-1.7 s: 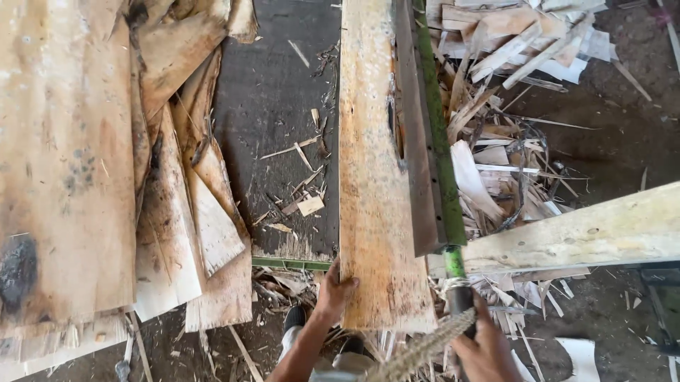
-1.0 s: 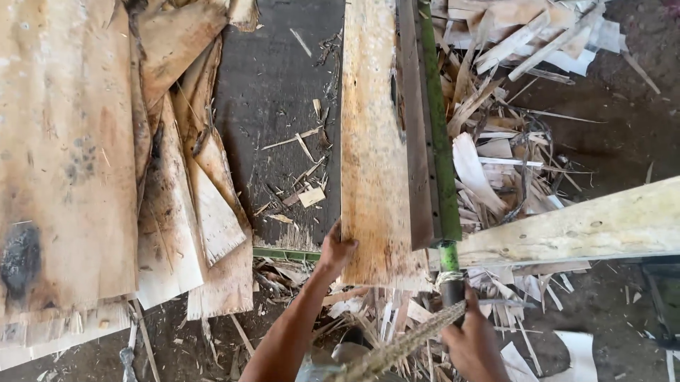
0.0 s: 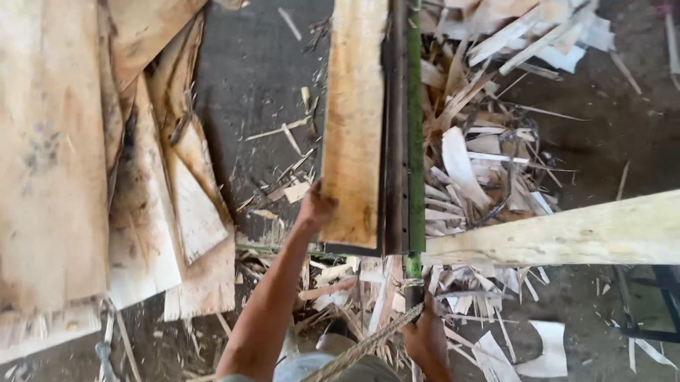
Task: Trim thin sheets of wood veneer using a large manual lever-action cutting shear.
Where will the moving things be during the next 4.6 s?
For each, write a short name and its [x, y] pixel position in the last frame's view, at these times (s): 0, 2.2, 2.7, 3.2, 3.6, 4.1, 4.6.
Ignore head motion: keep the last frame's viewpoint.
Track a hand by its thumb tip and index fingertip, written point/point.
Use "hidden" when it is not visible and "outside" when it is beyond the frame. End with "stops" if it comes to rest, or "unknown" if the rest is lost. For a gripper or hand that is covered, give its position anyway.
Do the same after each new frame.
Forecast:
green shear lever blade with handle: [408, 133] hidden hidden outside stops
pale veneer sheet with a dark edge scar: [355, 117] outside hidden hidden hidden hidden hidden
wide veneer sheet with a large black knot: [48, 138] [48, 138] [48, 138] [48, 138] [48, 138] outside outside
left hand: [332, 205]/[330, 182] outside outside [23, 332]/[17, 315] outside outside outside
right hand: [408, 323]/[426, 287] [53, 332]/[65, 315] outside [182, 360]/[182, 348] [81, 345]/[83, 328] [10, 330]/[15, 308] outside

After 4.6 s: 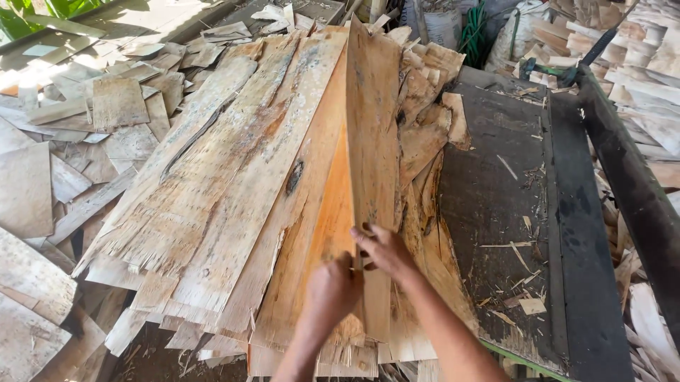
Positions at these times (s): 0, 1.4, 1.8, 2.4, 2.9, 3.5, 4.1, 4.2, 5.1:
wide veneer sheet with a large black knot: [372, 180] [443, 184] [467, 176] stops
narrow veneer strip with a jagged end: hidden [351, 187] [350, 190] [408, 169] [410, 178] [400, 175] [378, 196] [384, 187] [449, 184]
tapered orange veneer sheet with a wavy dark edge: hidden hidden [371, 198] [431, 174] [435, 184] [424, 208] [418, 195] [421, 195] [414, 199]
left hand: [352, 269]/[349, 272] [355, 250]/[327, 223] [343, 240]/[331, 230] [425, 243]/[427, 246] [426, 263]/[392, 243] [382, 267]/[381, 265] [360, 260]/[353, 249] [371, 263]/[368, 250] [383, 275]/[376, 255]
right hand: [353, 231]/[363, 230] [497, 285]/[505, 275] [372, 315]/[372, 307] [403, 321]/[408, 297] [426, 313]/[439, 304] [432, 318]/[445, 305] [438, 312]/[437, 301] [435, 307]/[444, 292] [474, 241]/[482, 233]

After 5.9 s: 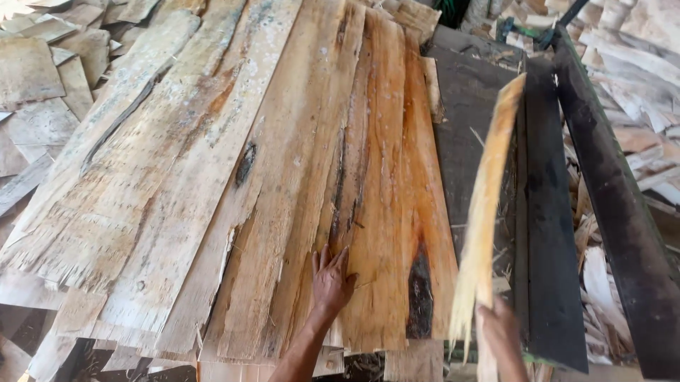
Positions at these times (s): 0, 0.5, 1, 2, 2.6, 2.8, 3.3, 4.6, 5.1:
narrow veneer strip with a jagged end: [487, 202] [501, 197] [501, 197] [501, 197] [501, 197] [501, 197] [501, 197] [540, 240] [569, 248]
tapered orange veneer sheet with a wavy dark edge: [379, 191] [379, 191] [386, 189] [431, 187] [427, 175] [423, 180] [439, 214] [475, 217] [475, 217]
left hand: [355, 274]/[345, 247] [343, 264]/[342, 241] [353, 260]/[345, 240] [328, 250]/[329, 228] [330, 248]/[327, 226] [329, 247]/[326, 227] [387, 290]/[373, 263] [535, 343]/[524, 319] [542, 352]/[526, 323]
right hand: [480, 302]/[483, 293] [410, 299]/[424, 292] [384, 287]/[402, 278] [457, 273]/[460, 268] [447, 272]/[453, 270] [467, 334]/[469, 323] [440, 305]/[441, 302] outside outside

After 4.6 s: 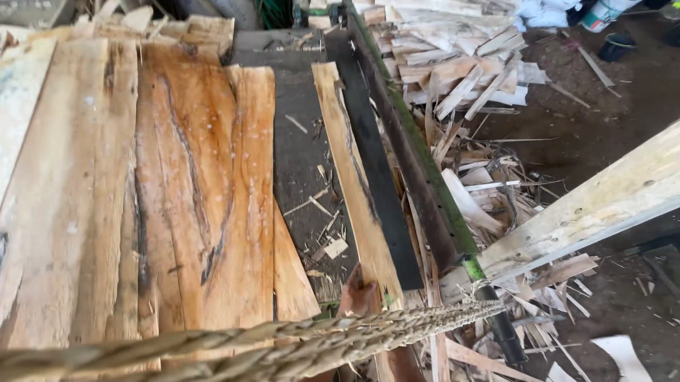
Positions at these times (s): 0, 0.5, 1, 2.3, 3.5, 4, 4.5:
narrow veneer strip with a jagged end: [354, 191] [370, 189] [345, 203] [341, 290] [305, 242] [339, 217] [352, 202]
left hand: [374, 282]/[365, 265] [382, 287]/[367, 268] [326, 316]/[325, 292] outside [307, 240]/[303, 236] [324, 243]/[319, 238] [344, 300]/[342, 293]
right hand: [388, 337]/[386, 319] [393, 336]/[393, 330] [395, 315]/[392, 301] [383, 220]/[388, 216] outside unknown

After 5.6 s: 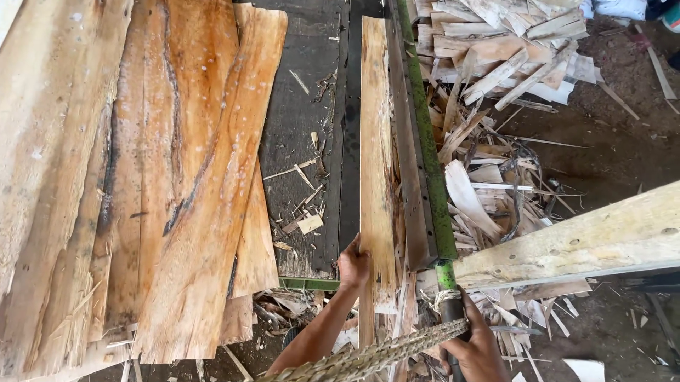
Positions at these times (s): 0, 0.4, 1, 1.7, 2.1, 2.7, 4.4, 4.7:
green shear lever blade with handle: [418, 138] [418, 151] [406, 158] [413, 152] [420, 151] [417, 156] hidden hidden
narrow veneer strip with a jagged end: [377, 159] [378, 161] [377, 160] [366, 145] [265, 123] [224, 195] [166, 267] outside
left hand: [364, 254]/[359, 234] [365, 254]/[360, 236] [368, 254]/[361, 235] [362, 201]/[359, 201] [343, 197]/[332, 193] [323, 204]/[321, 205] [271, 311]/[266, 302] [94, 342]/[103, 334]
right hand: [440, 334]/[458, 286] [429, 331]/[451, 290] [411, 334]/[428, 300] [426, 337]/[448, 298] [433, 333]/[452, 293] [429, 335]/[460, 300] unknown

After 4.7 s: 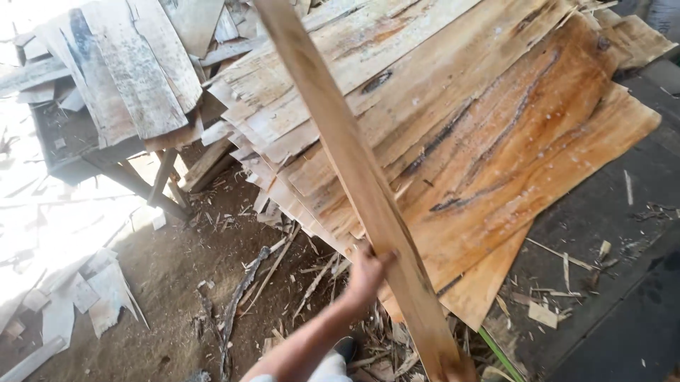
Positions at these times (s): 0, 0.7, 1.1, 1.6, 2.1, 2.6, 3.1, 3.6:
tapered orange veneer sheet with a wavy dark edge: [526, 191] [526, 191] [508, 211] [531, 248] [650, 294] [611, 311] [631, 334] [634, 340]
left hand: [390, 248]/[386, 244] [403, 287]/[399, 252] [394, 273]/[388, 244] [432, 314]/[432, 283] outside outside outside outside
right hand: [427, 340]/[431, 313] [399, 336]/[401, 328] [407, 325]/[417, 317] [475, 357]/[494, 339] outside outside outside outside

